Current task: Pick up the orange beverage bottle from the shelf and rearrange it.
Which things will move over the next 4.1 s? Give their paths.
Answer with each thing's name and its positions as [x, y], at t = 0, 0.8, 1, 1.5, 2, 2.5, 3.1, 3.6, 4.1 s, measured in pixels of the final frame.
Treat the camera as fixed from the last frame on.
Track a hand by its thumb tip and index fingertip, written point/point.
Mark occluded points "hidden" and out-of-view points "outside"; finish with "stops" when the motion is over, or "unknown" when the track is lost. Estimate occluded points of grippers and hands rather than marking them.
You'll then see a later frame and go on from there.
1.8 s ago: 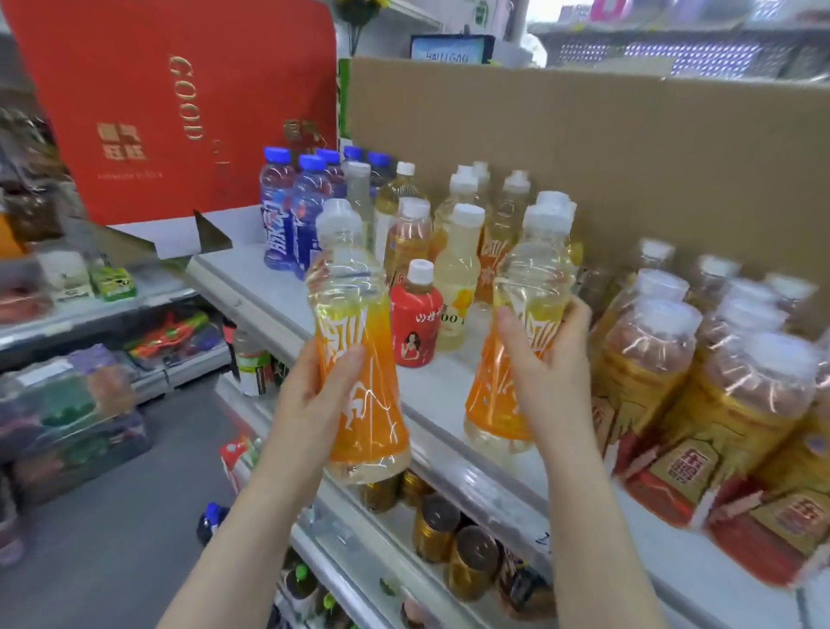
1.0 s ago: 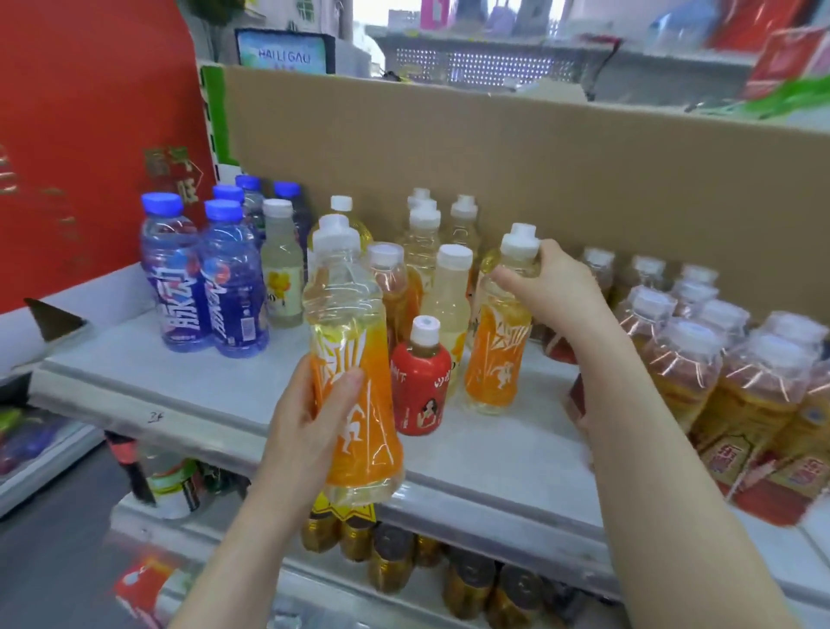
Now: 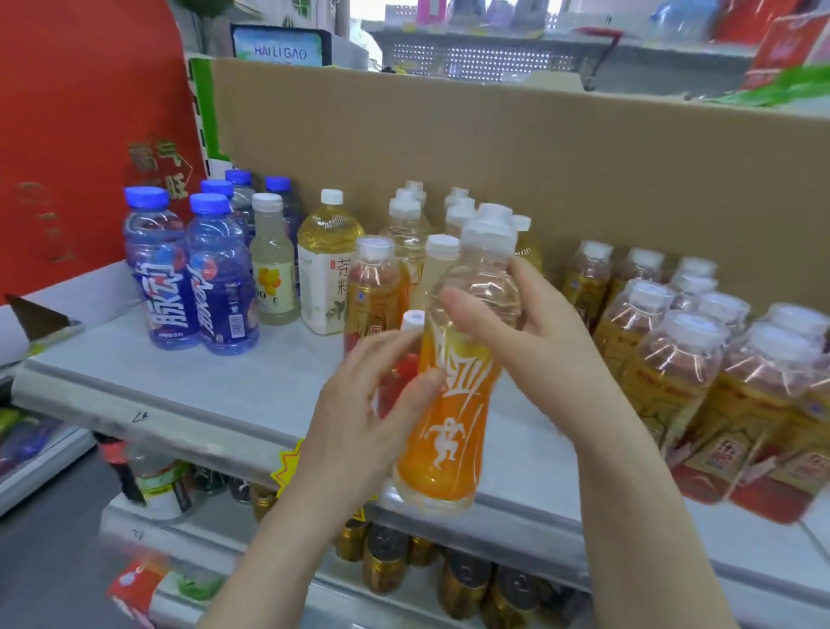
orange sports drink bottle: [456, 370] [503, 319] [514, 328] [505, 327] [458, 308] [455, 307] [461, 304] stops
pale C100 lemon drink bottle: [437, 270] [437, 270] [440, 318] [429, 363] [414, 360] [236, 352] [233, 354] [391, 439] outside
small red drink bottle: [402, 370] [402, 370] [402, 370] [402, 370] [402, 370] [402, 370] [368, 366] [574, 492] outside
left hand: [439, 368]/[437, 325] [412, 311]/[393, 252] [467, 278]/[423, 235] [450, 324]/[439, 293] [451, 375]/[418, 305] [262, 334]/[225, 301] [240, 334]/[235, 307] [407, 425]/[410, 379] outside
right hand: [445, 292]/[460, 263] [490, 281]/[523, 250] [506, 286]/[533, 257] [495, 281]/[519, 247] [447, 270]/[481, 235] [450, 275]/[494, 232] [341, 355]/[381, 325] [576, 479]/[635, 448] outside

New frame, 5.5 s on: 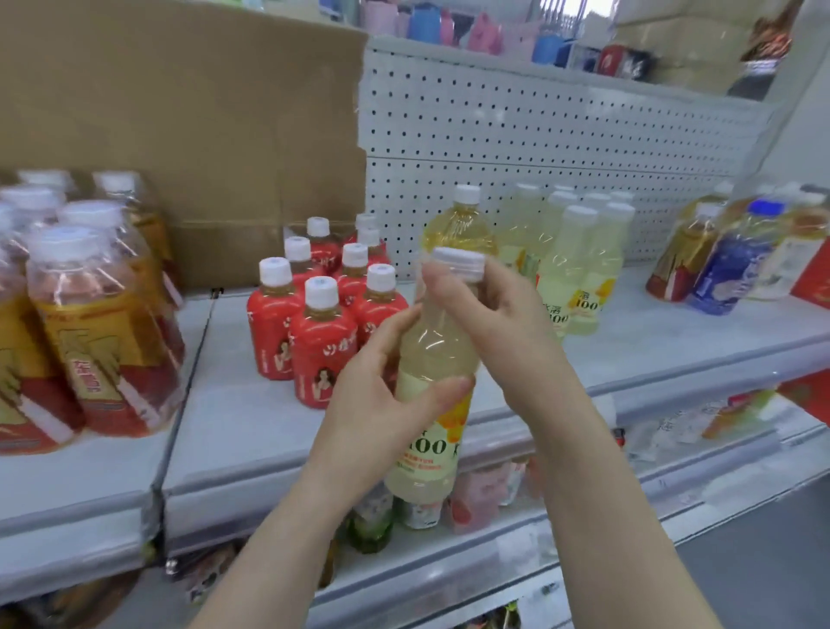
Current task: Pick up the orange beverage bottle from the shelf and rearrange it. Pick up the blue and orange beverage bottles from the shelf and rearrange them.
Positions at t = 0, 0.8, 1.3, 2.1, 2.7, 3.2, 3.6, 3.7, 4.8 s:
pale C100 lemon drink bottle: [434, 383] [592, 299] [604, 287] stops
large tea bottle with white label: [460, 231] [460, 231] [460, 231] [608, 313] outside outside outside outside outside
blue Mizone drink bottle: [737, 259] [737, 259] [737, 259] [737, 259] [737, 259] [763, 254] [746, 257] [741, 258] [702, 267]
left hand: [466, 381]/[442, 309] [466, 283]/[457, 214] [421, 300]/[411, 251] [439, 330]/[427, 284] [760, 301]/[755, 259] [776, 262]/[766, 220] [775, 250]/[758, 198] [770, 252]/[754, 201] [739, 261]/[719, 214]
right hand: [421, 266]/[421, 278] [617, 229]/[618, 217] [495, 248]/[515, 204] [612, 287]/[621, 272] outside outside [822, 255]/outside [824, 256]/outside [783, 208]/[774, 193]

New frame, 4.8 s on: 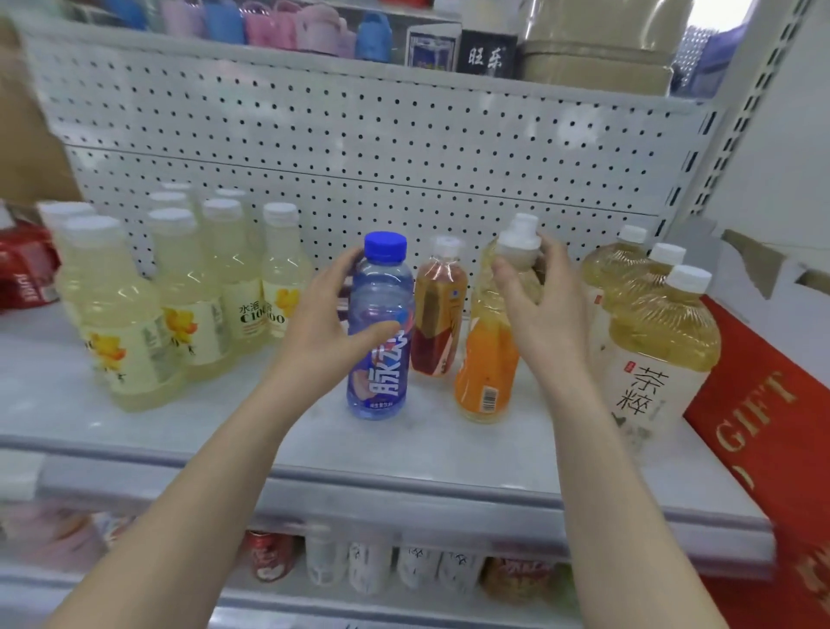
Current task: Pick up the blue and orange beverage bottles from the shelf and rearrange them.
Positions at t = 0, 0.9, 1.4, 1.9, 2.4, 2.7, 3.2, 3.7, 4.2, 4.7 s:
blue Mizone drink bottle: [380, 327] [208, 415] outside outside outside outside outside outside outside outside
orange sports drink bottle: [498, 324] [381, 383] outside outside outside outside outside outside outside outside
left hand: [395, 327]/[366, 248] [192, 428]/[210, 403] outside unknown
right hand: [498, 255]/[525, 231] [355, 363]/[364, 348] outside outside outside outside outside outside outside outside

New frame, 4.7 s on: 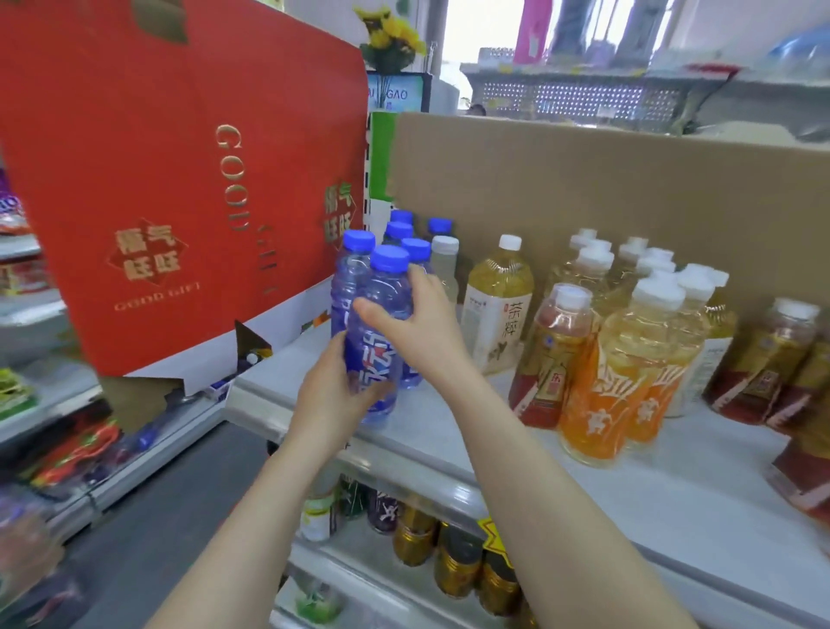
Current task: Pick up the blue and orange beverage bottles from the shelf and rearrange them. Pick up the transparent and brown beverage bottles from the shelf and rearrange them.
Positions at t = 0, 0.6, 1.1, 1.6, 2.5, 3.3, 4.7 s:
pale C100 lemon drink bottle: [444, 270] [441, 300] [469, 347] [411, 365] [344, 359] [539, 476] hidden
large tea bottle with white label: [497, 307] [497, 307] [497, 307] [490, 309] [473, 346] [719, 556] hidden
left hand: [395, 384]/[370, 337] [382, 378]/[353, 332] [389, 380]/[343, 335] [438, 389]/[409, 349] [349, 376]/[345, 355] [538, 488]/[536, 455] unknown
right hand: [358, 300]/[382, 272] [441, 245]/[447, 239] [482, 283]/[485, 261] [491, 239]/[529, 217] [438, 355]/[500, 294] [765, 549]/outside unknown

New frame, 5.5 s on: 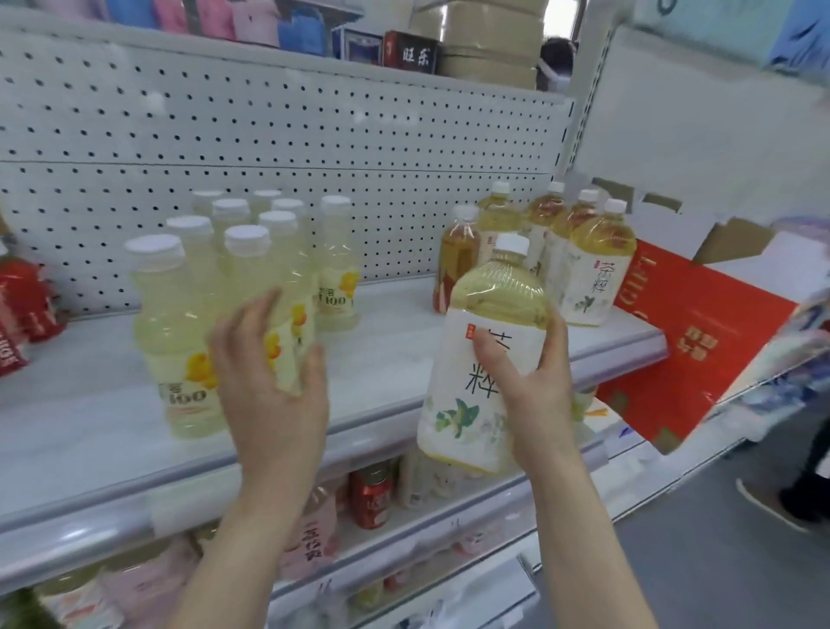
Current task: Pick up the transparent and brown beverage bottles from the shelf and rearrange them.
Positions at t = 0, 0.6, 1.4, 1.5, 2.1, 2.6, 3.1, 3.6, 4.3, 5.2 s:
large tea bottle with white label: [484, 357] [540, 277] [517, 257] [522, 256] hidden hidden hidden hidden hidden hidden
brown and gold energy drink bottle: [458, 259] [459, 261] [446, 272] [443, 278] [163, 622] hidden hidden hidden hidden hidden
left hand: [312, 348]/[269, 291] [479, 275]/[446, 256] [475, 284]/[441, 264] [477, 282]/[435, 269] [170, 600]/[99, 578] unknown
right hand: [474, 334]/[523, 292] [521, 268]/[572, 227] [508, 263]/[540, 220] [517, 269]/[549, 222] [297, 423]/[273, 391] outside outside unknown

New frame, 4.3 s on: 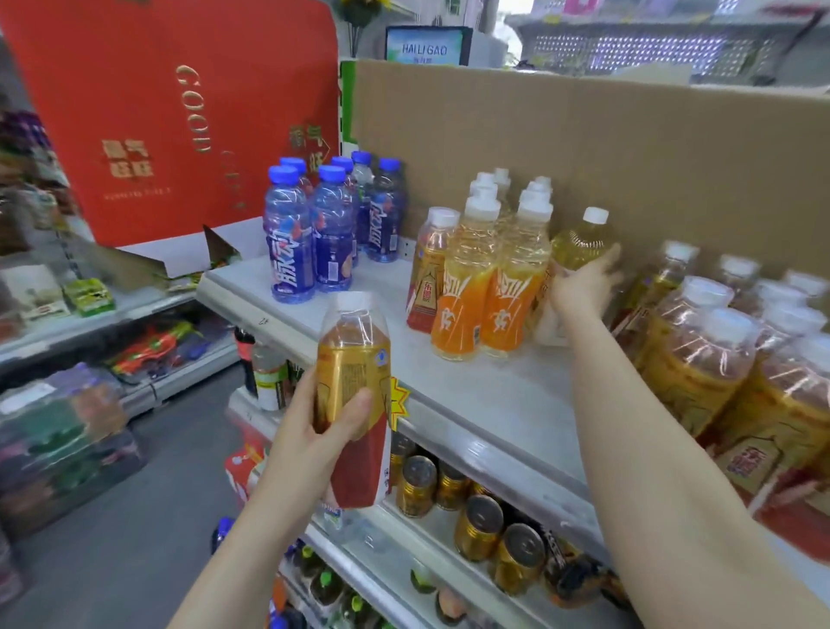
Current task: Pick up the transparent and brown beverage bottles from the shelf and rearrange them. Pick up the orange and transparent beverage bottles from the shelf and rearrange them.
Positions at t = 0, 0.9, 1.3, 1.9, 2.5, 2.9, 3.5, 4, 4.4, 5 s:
brown and gold energy drink bottle: [354, 402] [338, 334] [240, 325] [241, 316] [394, 383] [696, 432] [714, 403] [696, 391] [684, 399] [684, 399]
large tea bottle with white label: [577, 272] [551, 330] [551, 330] [551, 330] [551, 330] [551, 330] [551, 330] [551, 330] [551, 330] [547, 345]
brown and gold energy drink bottle: [432, 270] [432, 270] [409, 279] [365, 282] [631, 475] outside [816, 457] outside outside outside
left hand: [371, 395]/[357, 354] [353, 322]/[346, 305] [248, 320]/[258, 297] [235, 310]/[266, 286] [388, 398]/[430, 352] [746, 472]/[688, 378] [765, 433]/[678, 351] [727, 425]/[660, 342] [542, 381]/[556, 362] [478, 306]/[455, 267]
right hand: [561, 267]/[625, 248] [418, 233]/[443, 181] [399, 224]/[411, 201] [333, 263]/[384, 214] [601, 408]/[731, 391] outside outside outside [746, 360]/outside [509, 343]/[590, 325]

